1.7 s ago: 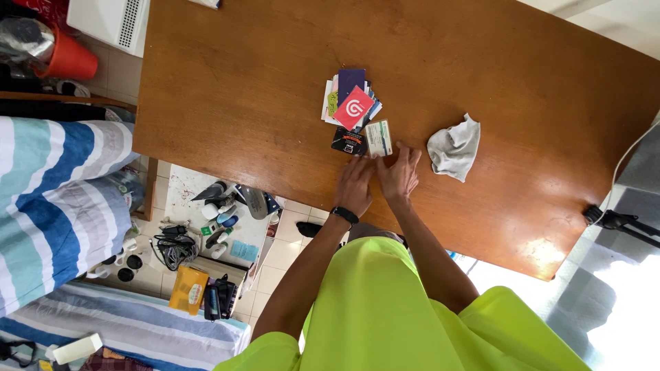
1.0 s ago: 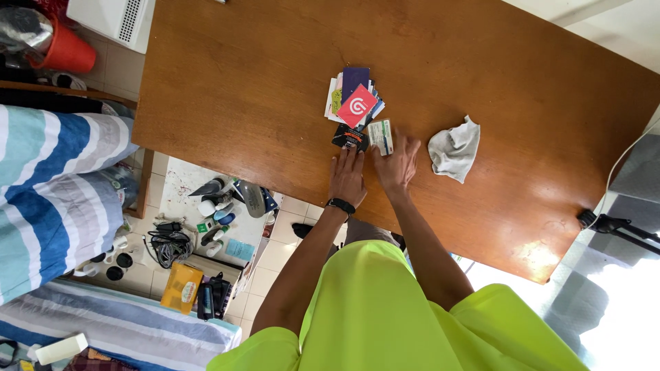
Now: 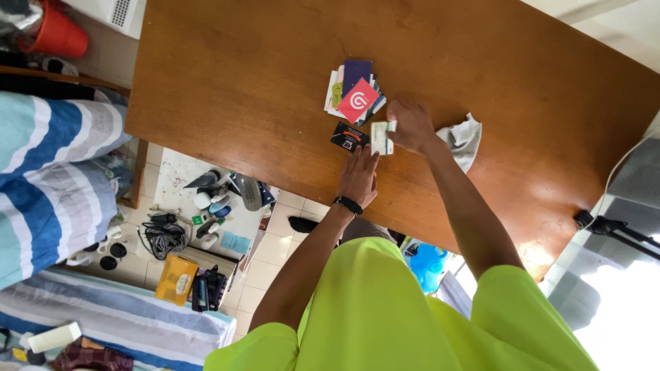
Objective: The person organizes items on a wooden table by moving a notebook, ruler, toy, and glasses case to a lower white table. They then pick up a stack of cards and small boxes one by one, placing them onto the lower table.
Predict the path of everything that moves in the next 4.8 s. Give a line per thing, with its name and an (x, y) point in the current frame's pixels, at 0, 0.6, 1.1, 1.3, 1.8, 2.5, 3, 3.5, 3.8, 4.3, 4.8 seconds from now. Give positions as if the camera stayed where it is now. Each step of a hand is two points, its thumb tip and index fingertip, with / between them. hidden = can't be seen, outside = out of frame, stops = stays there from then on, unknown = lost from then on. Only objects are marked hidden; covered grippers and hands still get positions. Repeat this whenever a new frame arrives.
white card with green stripe: (383, 138) (300, 194) (243, 245) (239, 245) (229, 242) stops
black card with orange print: (350, 137) (350, 137) (350, 137) (350, 137) (350, 137) (350, 137) (350, 137) (344, 138) (340, 145) (268, 220) (239, 249)
left hand: (373, 175)/(378, 152) (295, 203)/(291, 195) (251, 267)/(245, 261) (255, 281)/(252, 274) (253, 291)/(251, 281) (277, 236)/(278, 226) (335, 178)/(330, 154) (340, 171)/(335, 146) (338, 172)/(332, 147) (269, 231)/(248, 219) (246, 287)/(240, 277)
right hand: (388, 134)/(391, 118) (331, 210)/(315, 195) (256, 244)/(255, 240) (251, 241)/(249, 239) (253, 243)/(252, 231) (314, 210)/(314, 203) (352, 158)/(365, 137) (350, 153)/(361, 138) (350, 154)/(357, 147) (282, 225)/(285, 216) (246, 247)/(246, 244)

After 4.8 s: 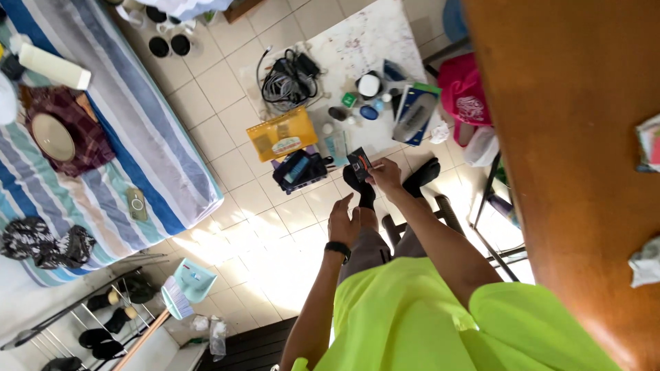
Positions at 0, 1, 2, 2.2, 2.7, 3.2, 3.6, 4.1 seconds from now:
black card with orange print: (360, 164) (340, 145) (340, 145) (340, 145) (340, 145) (340, 145) (340, 145) hidden
red card with white logo: outside outside outside outside (658, 176) (447, 177) (363, 163) (337, 141)
left hand: (356, 208)/(352, 193) (397, 203)/(398, 188) (615, 184)/outside (609, 192)/outside (630, 175)/(628, 151) (427, 188)/(426, 171) (360, 197)/(358, 189) (343, 206)/(345, 199)
right hand: (368, 169)/(369, 165) (416, 192)/(412, 186) outside/(658, 169) outside (651, 186)/(646, 186) (456, 191)/(455, 181) (373, 169)/(371, 165) (357, 158)/(357, 148)

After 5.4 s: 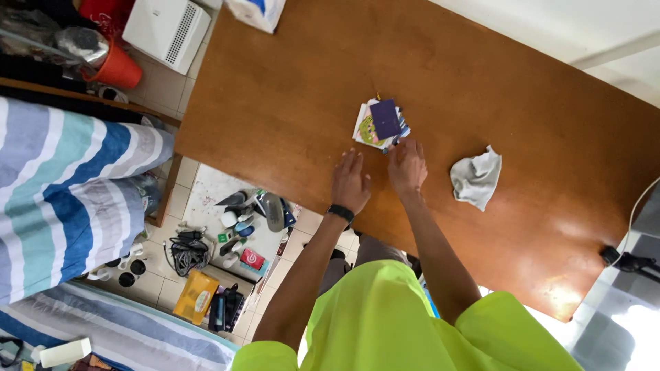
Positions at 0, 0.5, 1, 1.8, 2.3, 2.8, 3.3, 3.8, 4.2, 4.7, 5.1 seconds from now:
dark purple card: (385, 118) (390, 118) (336, 169) (261, 261) (251, 257) stops
green flower-shaped card: (368, 129) (368, 129) (368, 129) (368, 129) (368, 129) (368, 129) (368, 129) (368, 129) (380, 138) (306, 224) (265, 266)
left hand: (367, 175)/(362, 155) (377, 164)/(375, 137) (331, 187)/(314, 172) (271, 298)/(266, 287) (267, 309)/(264, 299) (271, 280)/(272, 269) (341, 200)/(339, 187) (370, 169)/(367, 137) (369, 161)/(369, 139) (305, 229)/(309, 229) (276, 286)/(272, 280)
right hand: (394, 146)/(400, 143) (391, 130)/(403, 121) (352, 171)/(353, 169) (274, 259)/(271, 255) (272, 259)/(272, 248) (290, 257)/(286, 252) (379, 185)/(377, 183) (387, 140)/(390, 138) (389, 142)/(389, 146) (316, 226)/(317, 227) (275, 263)/(275, 258)

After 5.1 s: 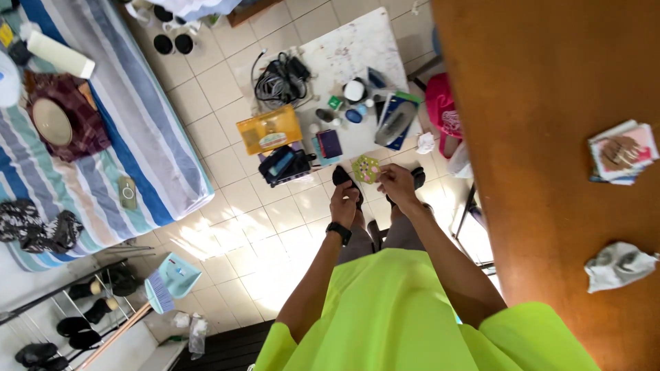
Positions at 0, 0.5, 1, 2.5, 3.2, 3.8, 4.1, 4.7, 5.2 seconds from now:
green flower-shaped card: (366, 169) (331, 146) (324, 140) (324, 140) (324, 140) (324, 140) hidden hidden hidden
round brown card: (620, 153) (620, 153) (620, 153) (608, 155) (473, 165) (328, 149) (324, 140) stops
left hand: (355, 193)/(351, 184) (330, 197)/(332, 187) (329, 200)/(334, 191) (572, 179)/(603, 152) (450, 182)/(450, 159) (328, 188)/(325, 173) (324, 194)/(322, 179) (436, 185)/(443, 174) (578, 167)/(593, 145)
right hand: (377, 175)/(378, 170) (340, 152)/(340, 150) (353, 175)/(352, 169) (606, 172)/(595, 173) (481, 173)/(476, 176) (335, 154)/(334, 155) (333, 155)/(337, 148) (459, 188)/(460, 181) (600, 182)/(605, 173)

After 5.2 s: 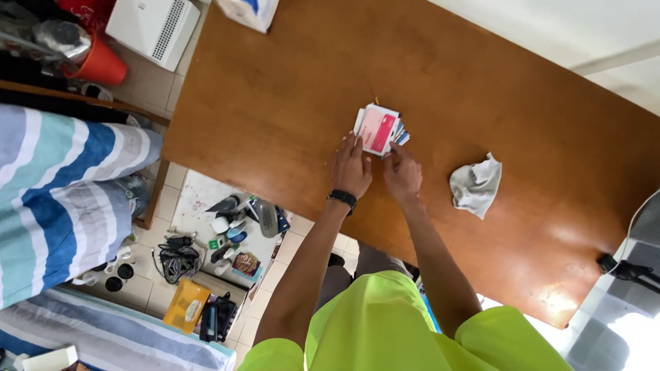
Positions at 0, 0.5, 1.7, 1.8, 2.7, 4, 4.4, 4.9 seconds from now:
pale pink card with red band: (377, 131) (381, 130) (257, 268) (255, 264) (246, 264) stops
plain white card: hidden hidden hidden hidden (371, 138) (382, 136) (313, 200) (258, 275)
left hand: (367, 159)/(361, 138) (374, 161)/(372, 137) (262, 307)/(257, 299) (261, 312)/(255, 304) (285, 270)/(284, 259) (359, 160)/(354, 142) (311, 218)/(302, 207) (269, 300)/(264, 293)
right hand: (389, 154)/(390, 144) (381, 143)/(390, 145) (266, 265)/(265, 263) (264, 261)/(263, 259) (306, 252)/(301, 247) (388, 154)/(393, 156) (327, 209)/(331, 205) (270, 272)/(272, 268)

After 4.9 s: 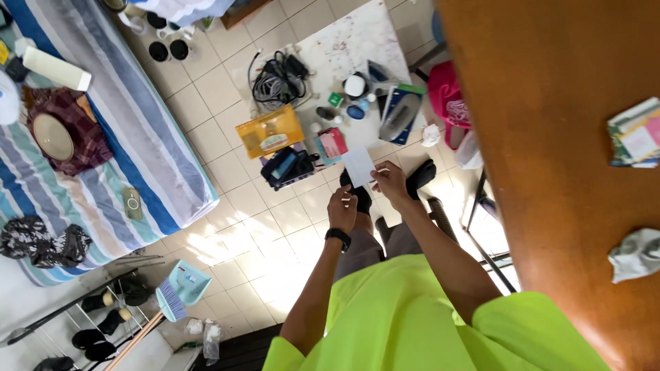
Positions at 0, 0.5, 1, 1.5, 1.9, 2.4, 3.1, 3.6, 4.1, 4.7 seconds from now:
plain white card: (359, 166) (326, 143) stops
half pink, half white card: (646, 139) (646, 139) (646, 139) (646, 139) (646, 139) (646, 139) (653, 147) (599, 157) (355, 166) (327, 144)
left hand: (353, 195)/(349, 185) (335, 204)/(336, 194) (401, 184)/(406, 173) (536, 170)/(549, 162) (614, 154)/(626, 136) (603, 154)/(619, 134) (604, 152)/(616, 134) (541, 157)/(540, 140) (347, 185)/(343, 174) (323, 215)/(327, 191)
right hand: (372, 172)/(373, 170) (346, 162)/(351, 149) (435, 178)/(436, 167) (598, 187)/(614, 177) (651, 160)/outside (633, 156)/(658, 157) (639, 160)/(628, 165) (587, 170)/(572, 178) (365, 172)/(367, 169) (340, 162)/(342, 155)

